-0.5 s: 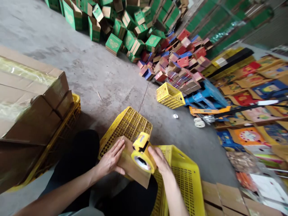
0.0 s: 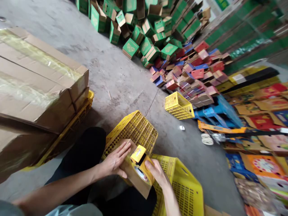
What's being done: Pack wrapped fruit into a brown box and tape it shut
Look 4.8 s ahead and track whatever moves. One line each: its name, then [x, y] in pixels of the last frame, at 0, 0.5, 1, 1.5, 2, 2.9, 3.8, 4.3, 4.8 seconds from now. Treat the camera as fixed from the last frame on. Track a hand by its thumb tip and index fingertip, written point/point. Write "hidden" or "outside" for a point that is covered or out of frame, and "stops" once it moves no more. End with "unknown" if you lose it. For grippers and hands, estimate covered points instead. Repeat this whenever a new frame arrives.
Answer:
small brown cardboard box: [132, 170] [131, 170] [131, 170] [131, 170] [131, 170] [131, 171] [134, 173] [137, 175] [137, 175]
yellow tape dispenser: [142, 164] [142, 166] [140, 166] [139, 166] [140, 170] [137, 167] [137, 168] [139, 168] [143, 173]
left hand: [127, 178]/[132, 148] [131, 146]/[130, 152] [133, 150]/[130, 149] [131, 148]/[128, 148] [122, 142]/[118, 142] [123, 142]/[119, 146] [118, 145]/[121, 139] [124, 172]/[129, 147] [124, 174]/[128, 150]
right hand: [145, 161]/[142, 166] [144, 162]/[141, 166] [141, 164]/[138, 166] [139, 163]/[138, 167] [138, 166]/[140, 172] [133, 161]/[139, 169] [135, 162]/[138, 171] [135, 163]/[139, 169] [138, 167]/[141, 174]

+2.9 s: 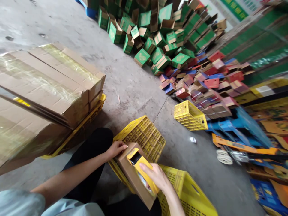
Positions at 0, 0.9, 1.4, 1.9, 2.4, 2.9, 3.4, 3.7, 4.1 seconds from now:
small brown cardboard box: [136, 175] [139, 178] [143, 180] [142, 180] [144, 181] stops
yellow tape dispenser: [143, 172] [143, 172] [144, 173] [148, 179] [147, 179] [149, 181] [152, 185] stops
left hand: [130, 145]/[126, 149] [124, 147]/[127, 142] [130, 175]/[135, 150] [129, 178]/[135, 154] [130, 187]/[140, 159] [129, 189]/[140, 160] [130, 188]/[140, 160] [131, 189]/[142, 162] [131, 189]/[142, 163]
right hand: [139, 165]/[144, 175] [141, 166]/[143, 177] [141, 168]/[144, 175] [144, 172]/[146, 180] [144, 174]/[147, 181] [147, 178]/[150, 184] [149, 178]/[150, 187] [149, 177]/[151, 187] [152, 185]/[150, 187]

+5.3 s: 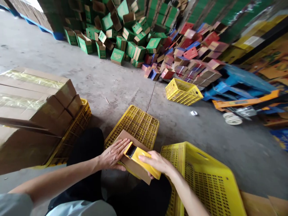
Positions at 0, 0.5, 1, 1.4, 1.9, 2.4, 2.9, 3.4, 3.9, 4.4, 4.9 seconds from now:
small brown cardboard box: [133, 158] [135, 159] [136, 158] [137, 158] [135, 156] [134, 153] [134, 152] [133, 152] stops
yellow tape dispenser: [142, 160] [154, 170] [155, 170] [160, 175] [159, 176] [156, 173] [159, 179] [156, 180] [163, 187] [161, 186] [162, 189]
left hand: [126, 172]/[131, 144] [128, 172]/[133, 146] [136, 181]/[142, 153] [136, 176]/[141, 152] [132, 170]/[140, 151] [135, 177]/[143, 151] [135, 175]/[143, 150] [135, 178]/[145, 154] [137, 179]/[146, 154] [136, 179]/[146, 156] [140, 186]/[150, 162]
right hand: [138, 156]/[142, 161] [150, 166]/[154, 171] [150, 165]/[155, 169] [155, 170]/[159, 175] [154, 169]/[158, 177] [151, 165]/[155, 176] [155, 172]/[159, 180] [153, 173]/[155, 181] [159, 179]/[162, 185] [159, 181]/[161, 188] [160, 185]/[162, 190]

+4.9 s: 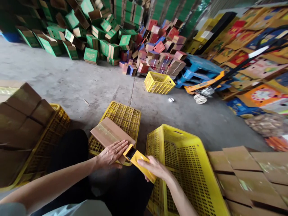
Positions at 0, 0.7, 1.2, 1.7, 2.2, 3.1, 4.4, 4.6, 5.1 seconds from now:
small brown cardboard box: [112, 139] [113, 139] [114, 139] [113, 139] [115, 140] [111, 145] [102, 133] [101, 133] [105, 135]
yellow tape dispenser: [140, 163] [145, 168] [149, 171] [146, 167] [144, 166] [128, 149] [129, 142] [128, 141] [135, 146]
left hand: [123, 168]/[129, 145] [127, 174]/[134, 149] [126, 173]/[134, 149] [130, 172]/[134, 147] [104, 124]/[103, 126] [95, 129]/[101, 127] [85, 143]/[101, 131] [88, 160]/[107, 132] [92, 157]/[109, 134]
right hand: [137, 160]/[141, 164] [143, 164]/[145, 170] [147, 168]/[149, 173] [142, 161]/[146, 169] [139, 159]/[144, 165] [122, 142]/[133, 152] [123, 136]/[133, 145] [123, 137]/[134, 145] [130, 141]/[140, 148]

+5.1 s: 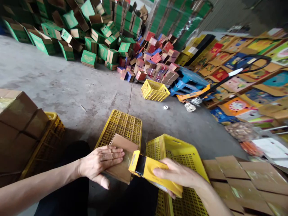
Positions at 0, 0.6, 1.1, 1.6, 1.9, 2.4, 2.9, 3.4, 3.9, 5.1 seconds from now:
small brown cardboard box: [120, 158] [122, 162] [125, 164] [128, 164] [128, 163] [131, 167] [111, 158] [115, 164] [116, 167] [119, 166]
yellow tape dispenser: [154, 173] [157, 178] [164, 187] [161, 185] [163, 189] [154, 185] [150, 184] [134, 167] [120, 158] [123, 162]
left hand: [108, 188]/[125, 158] [125, 206]/[138, 162] [126, 202]/[140, 165] [130, 202]/[147, 169] [129, 199]/[145, 169] [129, 196]/[141, 162] [103, 143]/[108, 149] [99, 146]/[111, 152] [100, 168]/[107, 146] [105, 167]/[109, 147]
right hand: [153, 170]/[156, 172] [154, 175]/[157, 175] [168, 187]/[163, 180] [165, 188]/[158, 177] [170, 194]/[161, 186] [156, 184]/[153, 184] [148, 182]/[149, 182] [129, 164]/[135, 171] [115, 154]/[121, 161] [120, 160]/[125, 168]

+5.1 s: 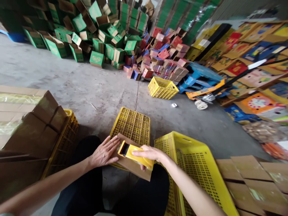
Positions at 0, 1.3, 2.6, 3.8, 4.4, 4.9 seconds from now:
small brown cardboard box: [132, 159] [133, 158] [133, 157] [124, 149] stops
yellow tape dispenser: [136, 155] [148, 162] [157, 170] [148, 166] [150, 169] [154, 173]
left hand: [118, 159]/[122, 141] [127, 179]/[133, 150] [133, 176]/[138, 153] [128, 174]/[133, 147] [131, 176]/[137, 149] [133, 181]/[141, 155]
right hand: [133, 153]/[138, 160] [143, 160]/[148, 166] [154, 167]/[158, 172] [144, 161]/[148, 169] [147, 164]/[151, 172] [150, 167]/[154, 175]

